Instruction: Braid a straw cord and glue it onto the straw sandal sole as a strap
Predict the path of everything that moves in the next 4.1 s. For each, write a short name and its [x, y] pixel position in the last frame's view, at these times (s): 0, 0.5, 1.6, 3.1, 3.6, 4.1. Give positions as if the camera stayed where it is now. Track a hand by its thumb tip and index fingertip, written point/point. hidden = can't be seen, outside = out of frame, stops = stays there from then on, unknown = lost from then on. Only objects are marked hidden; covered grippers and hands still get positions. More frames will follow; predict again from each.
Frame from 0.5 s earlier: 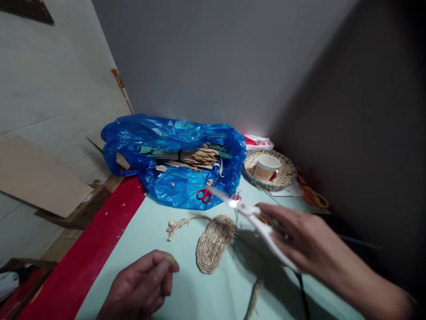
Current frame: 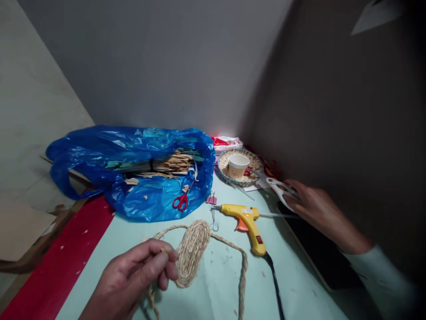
white-handled scissors: [276, 187] [285, 182] [275, 186] stops
long braided straw cord: [244, 267] [255, 269] [207, 225] [229, 288] [212, 291] [202, 280]
left hand: [172, 251]/[173, 257] [186, 218]/[183, 221] [181, 219]/[183, 224] [184, 230]/[186, 234] [188, 231]/[186, 233] [189, 231]/[192, 233]
right hand: [281, 195]/[277, 189] [285, 192]/[287, 185] [221, 228]/[216, 245] [209, 224]/[211, 238] [209, 232]/[207, 230] [210, 235]/[207, 237]

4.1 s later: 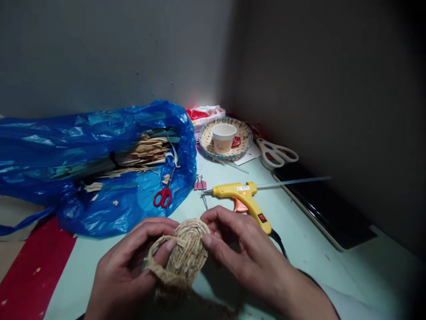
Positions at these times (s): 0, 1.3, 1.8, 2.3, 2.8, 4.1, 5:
woven straw sandal sole: [184, 256] [190, 275] [159, 253] [162, 252] [158, 249] [177, 256] [175, 257]
long braided straw cord: [200, 304] [234, 310] [203, 302] [192, 290] [195, 236] [122, 231] [121, 231]
left hand: [173, 237]/[177, 240] [187, 242]/[192, 238] [162, 227]/[154, 217] [165, 226]/[155, 214] [158, 212]/[149, 210] [170, 228]/[162, 221] [172, 229]/[164, 222]
right hand: [203, 235]/[199, 238] [187, 251]/[193, 245] [189, 265]/[189, 259] outside [186, 259]/[205, 263] [195, 239]/[191, 225] [202, 241]/[195, 240]

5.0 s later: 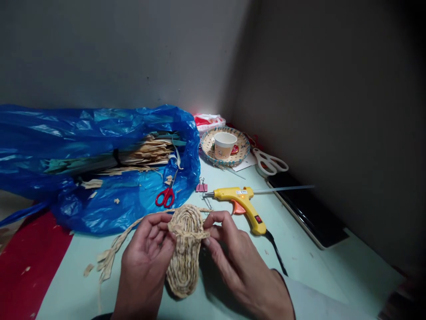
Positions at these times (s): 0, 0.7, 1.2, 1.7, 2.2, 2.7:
woven straw sandal sole: [184, 252] [183, 251] [183, 254] [179, 247] [169, 231] [172, 260]
long braided straw cord: [133, 226] [130, 228] [131, 228] [201, 222] [219, 235] [220, 227]
left hand: [182, 226]/[171, 220] [183, 229]/[168, 220] [181, 226]/[170, 220] [175, 219]/[165, 215] [176, 222]/[180, 214] [166, 205]/[171, 203]
right hand: [209, 237]/[204, 236] [207, 239]/[202, 241] [208, 237]/[205, 238] [214, 233]/[212, 233] [239, 218]/[233, 218] [251, 224]/[246, 229]

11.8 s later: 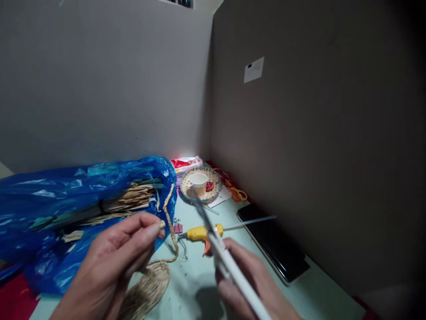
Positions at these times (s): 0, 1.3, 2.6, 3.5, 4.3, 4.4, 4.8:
white-handled scissors: [221, 251] [233, 230] stops
woven straw sandal sole: [146, 292] [146, 292] outside outside outside outside outside
short braided straw strap: [160, 227] outside [178, 271] outside outside outside [142, 319]
left hand: [164, 223]/[162, 228] [111, 267]/[113, 267] [151, 313]/[148, 319] outside outside/[125, 306] [118, 319]/[122, 304] [135, 310]/[127, 300]
right hand: [210, 288]/[208, 265] outside [163, 289]/[160, 294] outside outside outside outside

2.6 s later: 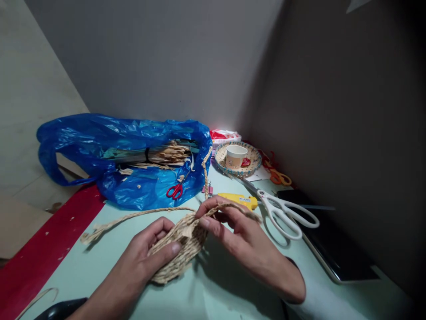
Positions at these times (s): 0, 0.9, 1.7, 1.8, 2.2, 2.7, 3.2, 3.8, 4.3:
woven straw sandal sole: [178, 249] [169, 279] [160, 235] [158, 235] [163, 248] [163, 247] [169, 260] [180, 290] [174, 243]
short braided straw strap: [216, 210] [187, 284] [157, 262] [158, 261] [178, 236] [179, 236] [180, 239] [181, 273] [232, 216]
left hand: [185, 236]/[180, 242] [189, 255]/[195, 254] [159, 232]/[163, 223] [158, 229]/[161, 221] [171, 229]/[165, 221] [168, 229]/[155, 219] [181, 237]/[174, 238] [196, 264]/[194, 255] [178, 230]/[180, 208]
right hand: [201, 218]/[197, 222] [188, 251]/[176, 252] outside outside [187, 254]/[183, 255] [197, 243]/[193, 246] [185, 249]/[187, 247] [188, 242]/[180, 247] [193, 222]/[209, 220]

